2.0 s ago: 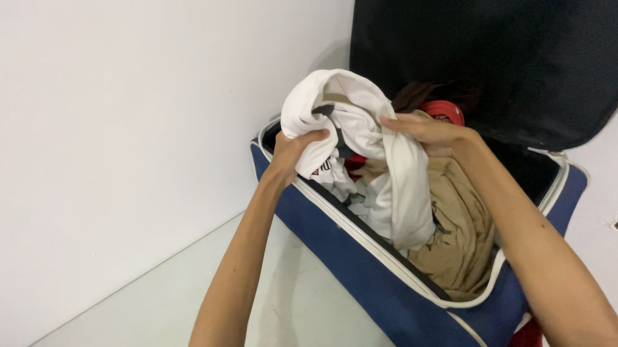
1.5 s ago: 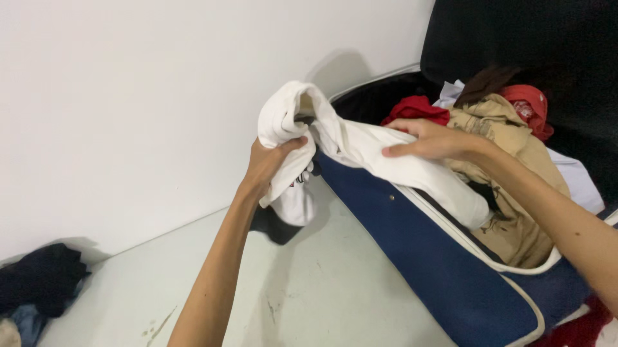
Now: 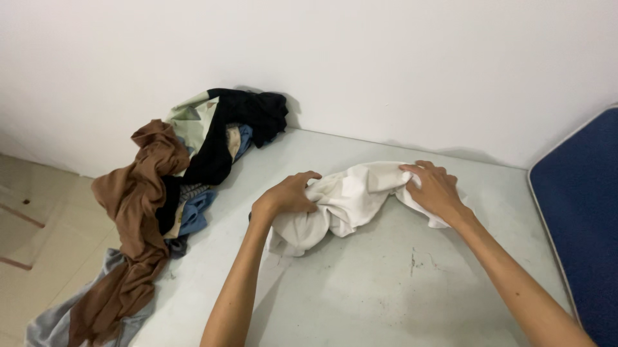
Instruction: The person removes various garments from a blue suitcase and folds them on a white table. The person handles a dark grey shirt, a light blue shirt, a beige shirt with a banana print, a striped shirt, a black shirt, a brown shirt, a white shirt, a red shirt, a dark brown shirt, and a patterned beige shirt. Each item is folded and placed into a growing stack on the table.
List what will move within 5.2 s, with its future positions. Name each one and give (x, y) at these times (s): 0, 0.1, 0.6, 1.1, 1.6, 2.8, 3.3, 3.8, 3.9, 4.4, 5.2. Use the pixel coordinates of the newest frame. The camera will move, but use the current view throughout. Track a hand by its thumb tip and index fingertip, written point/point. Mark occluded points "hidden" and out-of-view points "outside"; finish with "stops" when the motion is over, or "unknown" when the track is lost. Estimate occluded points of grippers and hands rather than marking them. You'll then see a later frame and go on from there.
white shirt: (350, 200) (345, 202) (331, 201) (219, 217) outside (42, 230) (185, 173) stops
left hand: (314, 212)/(316, 176) (317, 206)/(317, 172) (310, 220)/(299, 194) (213, 236)/(200, 203) (27, 282)/outside (127, 228)/(92, 207) (263, 234)/(256, 215) (358, 224)/(354, 204) (385, 232)/(380, 209) (524, 278)/(526, 266) outside
right hand: (410, 187)/(404, 170) (408, 188)/(414, 167) (380, 196)/(392, 180) (315, 157)/(313, 147) (147, 121)/(138, 106) (178, 184)/(172, 156) (299, 208)/(301, 193) (410, 228)/(411, 212) (436, 240)/(437, 223) (563, 307)/(570, 295) outside

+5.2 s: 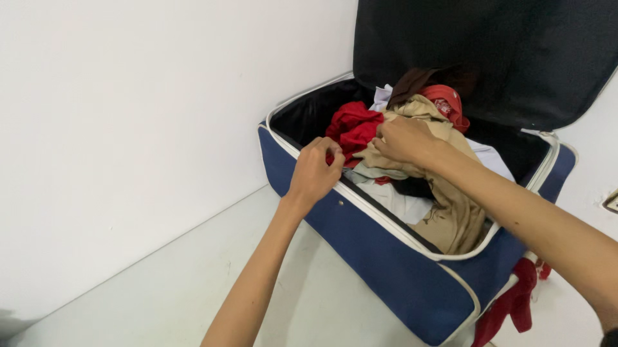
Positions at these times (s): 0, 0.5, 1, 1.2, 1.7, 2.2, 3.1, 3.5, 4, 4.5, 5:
red shirt: (353, 128) (346, 131) (345, 134) (347, 131) (368, 133) (346, 148) (376, 137) (361, 151) (315, 157) (230, 239) (203, 268)
left hand: (338, 152)/(337, 151) (344, 167)/(333, 152) (344, 170)/(337, 161) (348, 162)/(330, 150) (353, 141)/(347, 149) (354, 137)/(349, 141) (346, 127)/(339, 127) (292, 108)/(297, 98) (244, 164)/(263, 168) (156, 259)/(180, 257) (130, 288)/(144, 293)
right hand: (375, 143)/(383, 141) (365, 144)/(364, 130) (369, 137)/(364, 135) (366, 113)/(360, 113) (384, 82)/(377, 80) (358, 146)/(348, 131) (379, 106)/(386, 92) (380, 130)/(365, 116) (352, 105)/(348, 105) (271, 175)/(267, 172) (237, 213)/(232, 200)

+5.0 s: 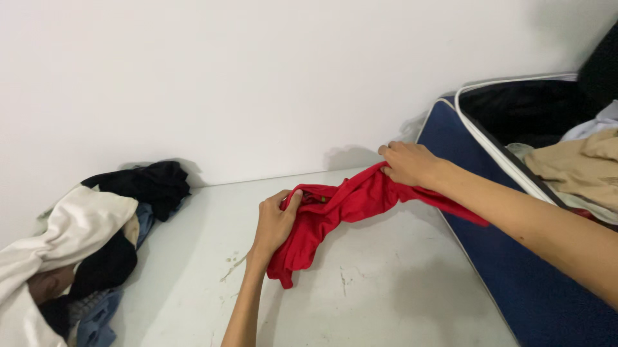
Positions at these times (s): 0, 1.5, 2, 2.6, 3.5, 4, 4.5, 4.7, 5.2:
red shirt: (338, 205) (152, 295) outside outside outside outside stops
left hand: (297, 192)/(301, 201) outside outside outside outside outside (201, 299)/(180, 282) (235, 272)/(218, 257) (315, 258)/(309, 244)
right hand: (386, 170)/(385, 156) (188, 255)/(169, 250) outside outside (4, 312)/outside (31, 308)/(24, 275) (241, 252)/(240, 240) (275, 252)/(274, 238) (348, 249)/(349, 236)

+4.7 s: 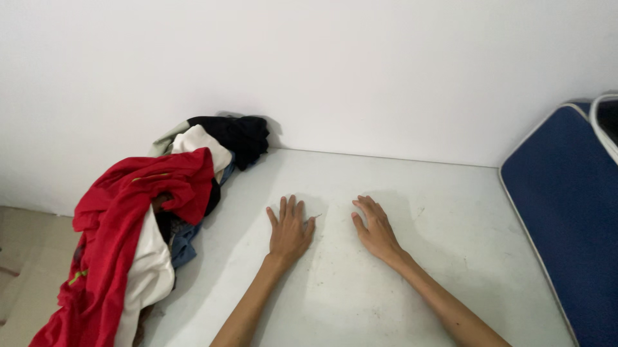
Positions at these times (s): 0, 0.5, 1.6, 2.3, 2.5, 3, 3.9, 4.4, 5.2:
left hand: (313, 220)/(299, 203) (393, 232)/(388, 219) outside outside outside outside outside outside outside
right hand: (355, 215)/(355, 202) (429, 236)/(431, 224) outside outside outside outside outside outside outside

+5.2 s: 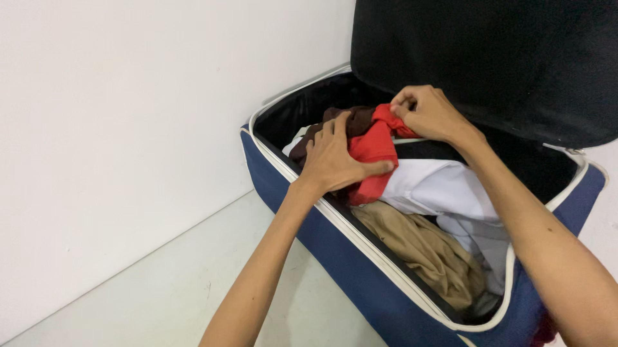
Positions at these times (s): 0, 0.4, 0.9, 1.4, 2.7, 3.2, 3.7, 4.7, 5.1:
dark brown shirt bunched with orange-red and pale green clothes: (359, 143) (353, 124) (413, 2) (369, 110) (420, 134) (416, 101) (407, 84) (300, 77) (188, 137)
left hand: (383, 165)/(347, 109) (327, 124)/(326, 104) (361, 36)/outside (300, 96)/(307, 66) (392, 134)/(392, 112) (375, 113)/(362, 88) (385, 151)/(380, 128) (281, 54)/(259, 0) (211, 111)/(183, 71)
right hand: (394, 109)/(395, 106) (368, 144)/(365, 118) outside (377, 108)/(376, 71) (468, 145)/(459, 129) (445, 85)/(440, 68) (436, 41)/(443, 12) (360, 63)/(355, 47) (296, 76)/(289, 50)

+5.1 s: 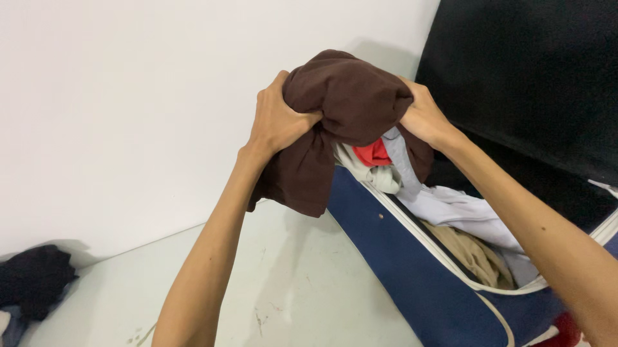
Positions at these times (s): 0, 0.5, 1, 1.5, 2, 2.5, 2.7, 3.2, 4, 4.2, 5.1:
dark brown shirt bunched with orange-red and pale green clothes: (343, 116) (264, 150) (180, 210) (202, 222) (223, 262) (217, 281) (210, 275) (195, 281) (140, 290) (15, 318) outside
left hand: (317, 114)/(302, 84) (234, 159)/(217, 139) (138, 222)/(118, 210) (181, 223)/(161, 215) (186, 287)/(171, 271) (190, 311)/(161, 285) (184, 300)/(147, 283) (124, 307)/(120, 259) outside/(10, 336) outside outside
right hand: (381, 97)/(377, 77) (295, 112)/(304, 111) (217, 168)/(227, 160) (243, 182)/(245, 169) (262, 222)/(258, 204) (274, 272)/(257, 224) (261, 257)/(256, 226) (265, 251)/(249, 215) (209, 256)/(199, 223) (133, 243)/(118, 210) outside

